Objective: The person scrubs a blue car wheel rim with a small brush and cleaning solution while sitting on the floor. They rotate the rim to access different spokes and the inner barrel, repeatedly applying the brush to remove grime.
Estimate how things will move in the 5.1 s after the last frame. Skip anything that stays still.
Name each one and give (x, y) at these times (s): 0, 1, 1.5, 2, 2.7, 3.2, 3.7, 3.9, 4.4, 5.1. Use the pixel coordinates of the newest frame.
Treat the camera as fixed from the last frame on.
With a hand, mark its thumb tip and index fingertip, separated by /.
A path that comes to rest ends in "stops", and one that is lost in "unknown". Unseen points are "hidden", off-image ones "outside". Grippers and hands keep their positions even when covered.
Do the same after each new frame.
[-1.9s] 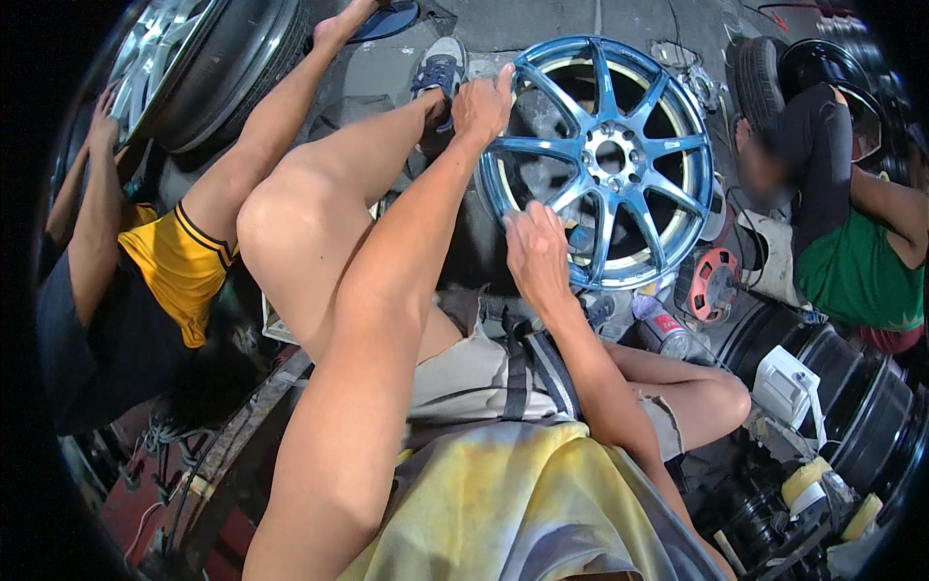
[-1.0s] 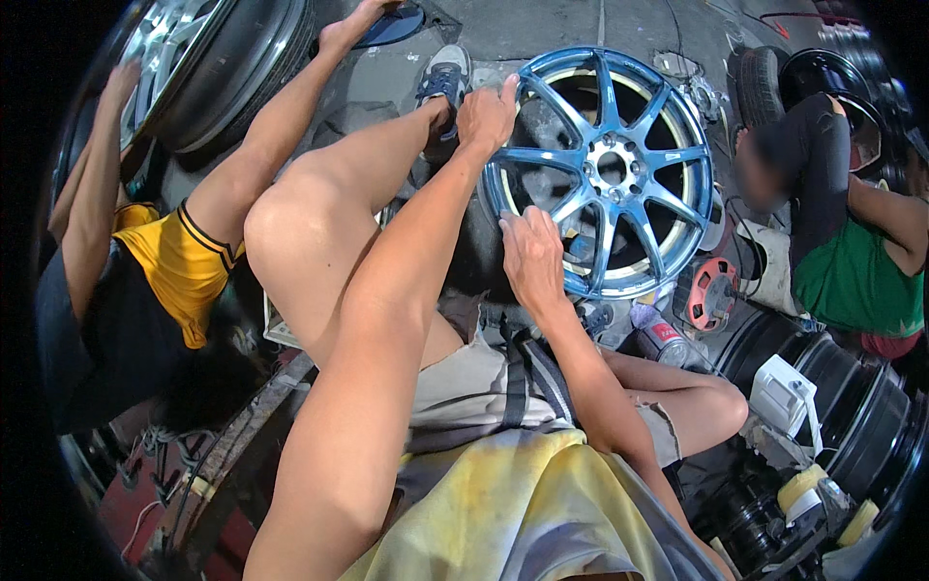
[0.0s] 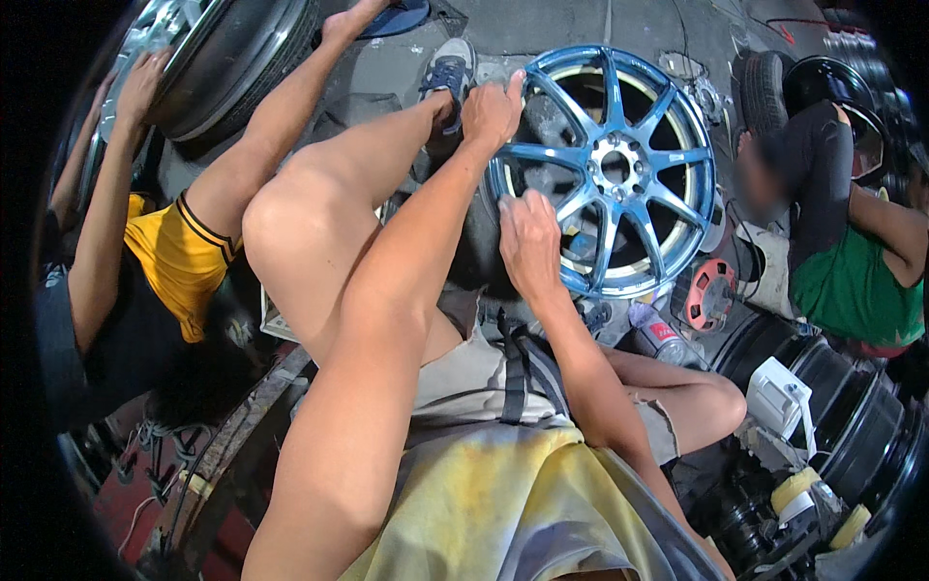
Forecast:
small blue-purple scrubbing pad: (507, 202) (504, 177) (500, 164) (514, 227) (573, 232) (530, 242) (546, 227) (552, 224) (534, 220) (538, 219)
right hand: (507, 199)/(506, 196) (503, 186)/(503, 185) (501, 190)/(503, 189) (515, 229)/(518, 232) (570, 231)/(573, 222) (554, 237)/(547, 231) (553, 233)/(556, 234) (556, 227)/(561, 228) (546, 232)/(548, 229) (536, 222)/(540, 215)

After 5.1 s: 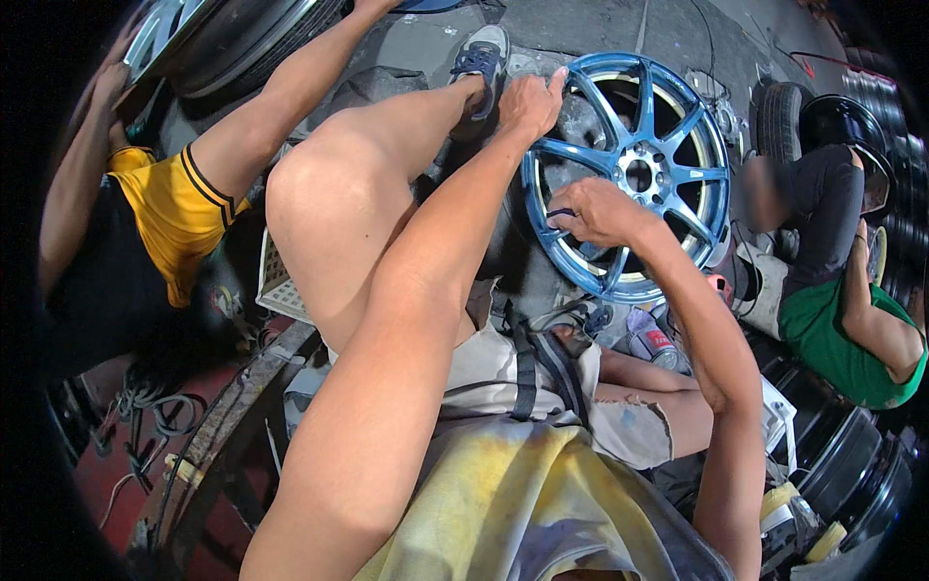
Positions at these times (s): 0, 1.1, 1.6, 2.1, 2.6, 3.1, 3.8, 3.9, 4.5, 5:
small blue-purple scrubbing pad: (559, 216) (556, 213) (557, 230) (561, 234) (581, 225) (558, 230) (586, 222) (562, 231) (557, 237) (577, 231)
right hand: (557, 219)/(560, 213) (546, 224)/(556, 220) (573, 243)/(560, 224) (577, 248)/(559, 229) (586, 236)/(572, 216) (578, 243)/(560, 225) (584, 230)/(575, 215) (580, 239)/(572, 227) stops

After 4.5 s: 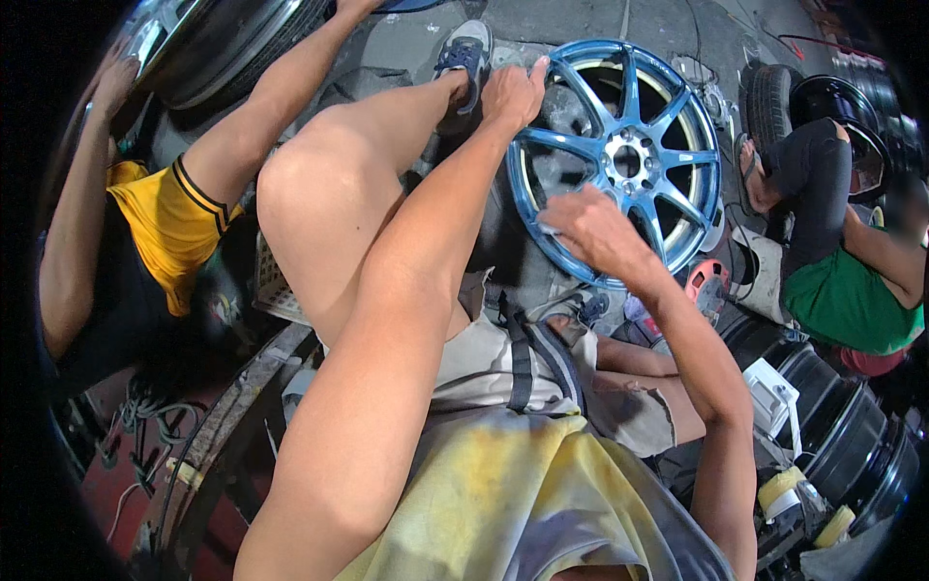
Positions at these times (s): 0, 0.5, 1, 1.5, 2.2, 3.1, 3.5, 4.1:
small blue-purple scrubbing pad: (547, 227) (567, 219) (563, 209) (589, 194) (582, 194) (582, 180) (633, 155) (599, 169)
right hand: (573, 224)/(562, 213) (573, 227)/(563, 216) (574, 221)/(565, 206) (604, 199)/(598, 183) (587, 207)/(579, 193) (575, 190)/(579, 184) (630, 162)/(631, 156) (604, 182)/(595, 165)

